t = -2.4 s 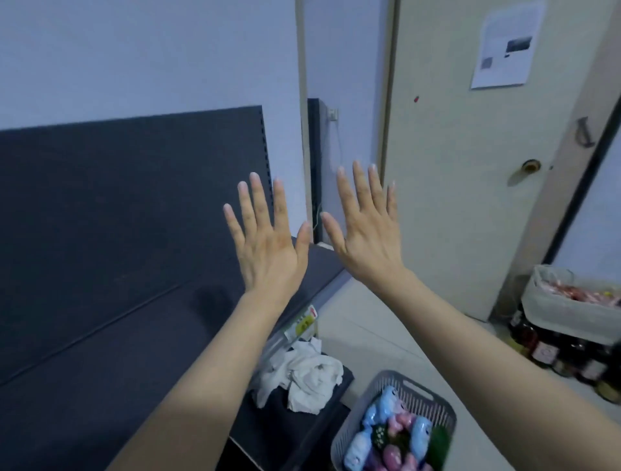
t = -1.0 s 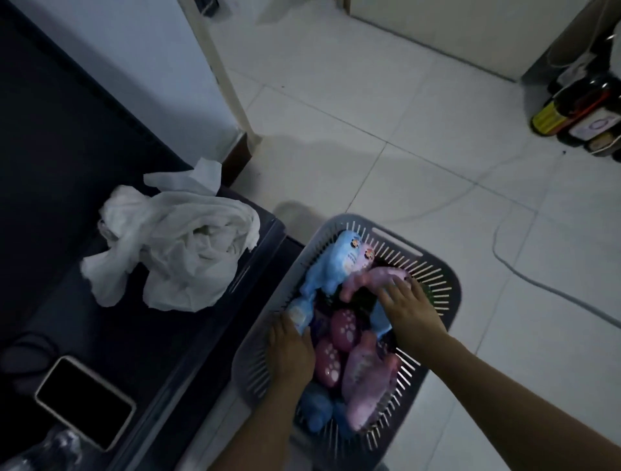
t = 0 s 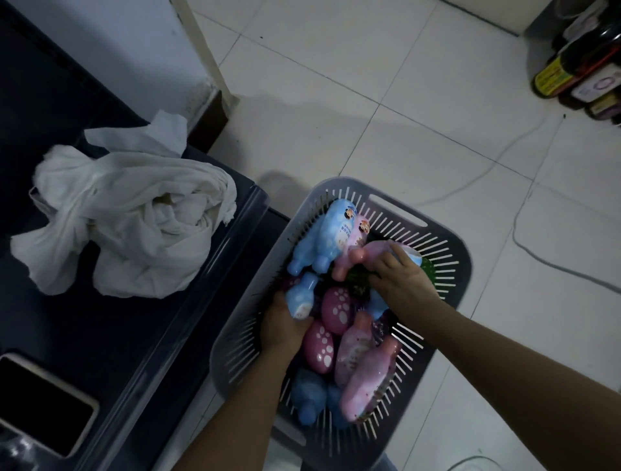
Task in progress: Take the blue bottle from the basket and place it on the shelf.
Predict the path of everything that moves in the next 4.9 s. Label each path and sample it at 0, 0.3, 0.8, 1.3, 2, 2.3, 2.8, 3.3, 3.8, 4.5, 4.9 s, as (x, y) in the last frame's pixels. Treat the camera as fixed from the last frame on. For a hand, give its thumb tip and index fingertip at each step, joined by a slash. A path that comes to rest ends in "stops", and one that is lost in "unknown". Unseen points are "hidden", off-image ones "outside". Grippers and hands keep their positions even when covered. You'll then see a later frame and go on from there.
blue bottle: (301, 297) (294, 308) outside hidden hidden hidden hidden hidden hidden hidden hidden
right hand: (394, 309)/(386, 294) (379, 312)/(368, 273) unknown

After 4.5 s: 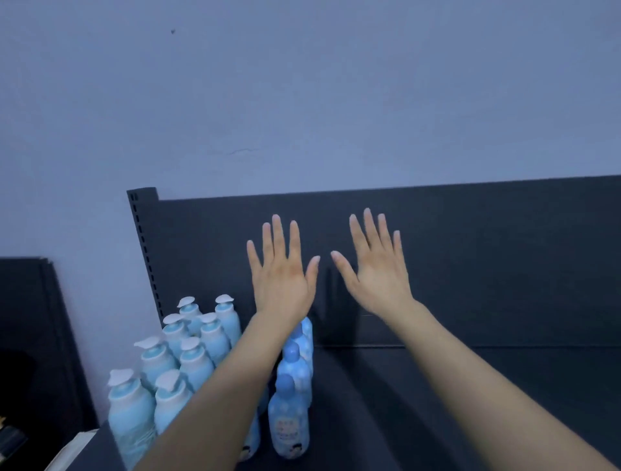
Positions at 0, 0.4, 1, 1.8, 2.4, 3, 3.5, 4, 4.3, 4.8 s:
left hand: (314, 254)/(289, 225) (371, 234)/(340, 195) outside outside outside outside outside outside outside outside
right hand: (335, 248)/(356, 211) (399, 233)/(424, 189) outside outside outside outside outside outside outside outside

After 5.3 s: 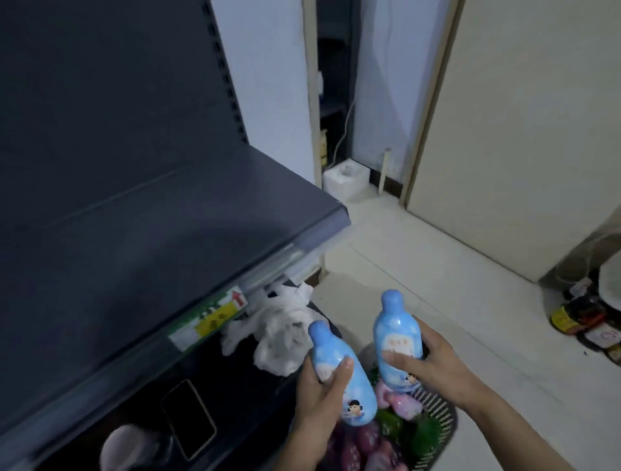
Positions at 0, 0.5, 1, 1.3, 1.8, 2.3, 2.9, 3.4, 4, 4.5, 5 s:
blue bottle: (342, 375) outside hidden hidden outside outside outside outside hidden hidden hidden
blue bottle: (398, 340) (153, 293) hidden hidden outside outside outside outside hidden hidden hidden
left hand: (360, 359)/(341, 342) outside/(11, 370) unknown
right hand: (380, 359)/(386, 332) (160, 316)/(157, 276) unknown

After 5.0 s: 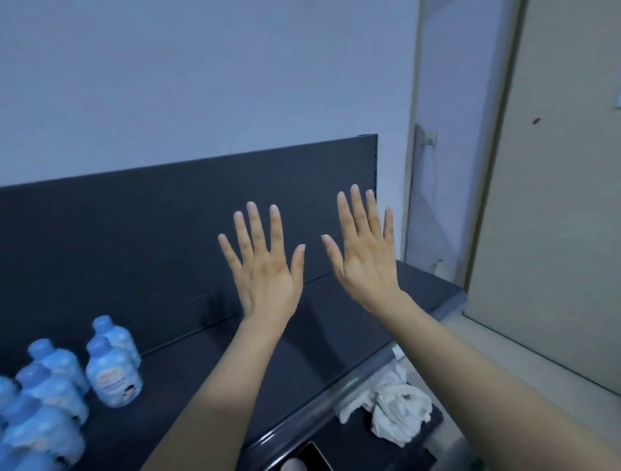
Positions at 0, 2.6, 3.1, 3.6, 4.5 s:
blue bottle: hidden outside outside outside (444, 412)
blue bottle: hidden hidden outside outside (530, 395)
left hand: (298, 241)/(269, 205) outside outside outside (464, 408)/(453, 404)

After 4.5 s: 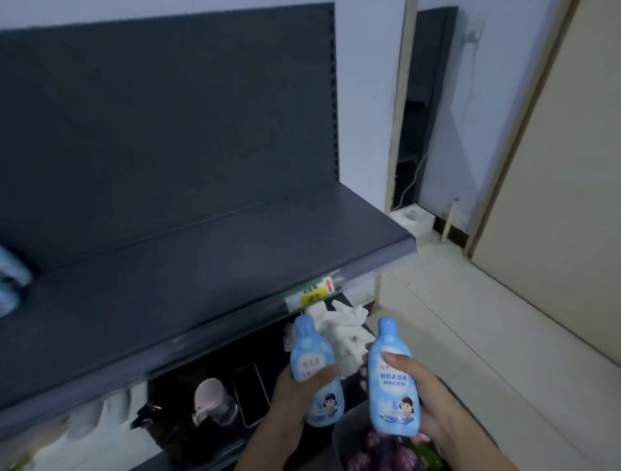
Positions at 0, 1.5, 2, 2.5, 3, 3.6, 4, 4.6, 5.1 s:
blue bottle: (316, 372) outside outside outside outside stops
blue bottle: (392, 381) (11, 316) (27, 312) outside outside stops
left hand: (336, 374)/(327, 366) outside (3, 347)/outside outside outside outside outside (312, 176)/(274, 115) (442, 334)/(427, 289)
right hand: (374, 363)/(364, 365) outside/(3, 298) (16, 348)/(27, 307) outside outside outside outside (334, 176)/(377, 119) (473, 335)/(496, 302)

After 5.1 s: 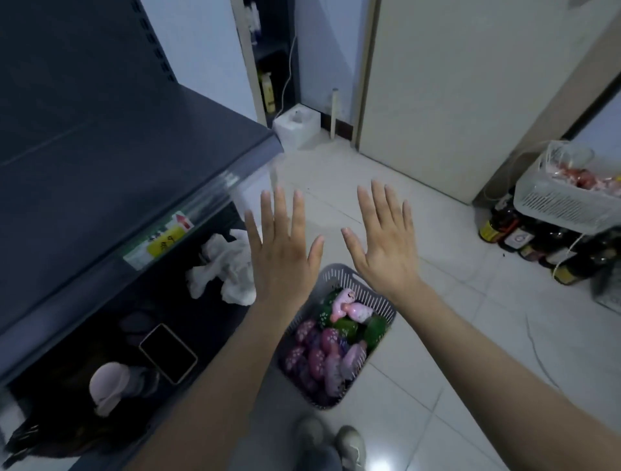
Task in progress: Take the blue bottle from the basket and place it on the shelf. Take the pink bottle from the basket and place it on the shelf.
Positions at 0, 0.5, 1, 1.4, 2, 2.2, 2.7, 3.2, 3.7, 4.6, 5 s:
pink bottle: (342, 303) (342, 303) (342, 303) (342, 307) (343, 315) (341, 318) (316, 312) (291, 269) (51, 253) outside outside
pink bottle: (358, 312) (358, 312) (358, 312) (354, 309) (356, 312) (357, 309) (354, 301) (338, 255) (159, 189) outside outside
left hand: (320, 234)/(295, 192) (334, 290)/(321, 276) (337, 304)/(341, 295) (339, 315)/(357, 299) (343, 305)/(347, 296) (347, 321)/(346, 311) (332, 318)/(320, 307) (317, 274)/(297, 254) (115, 246)/(60, 237) outside outside
right hand: (346, 225)/(363, 185) (362, 282)/(373, 265) (363, 340)/(365, 326) (362, 315)/(364, 300) (363, 313)/(362, 304) (361, 316)/(362, 305) (346, 310)/(353, 300) (322, 268)/(329, 251) (145, 224)/(147, 185) outside outside

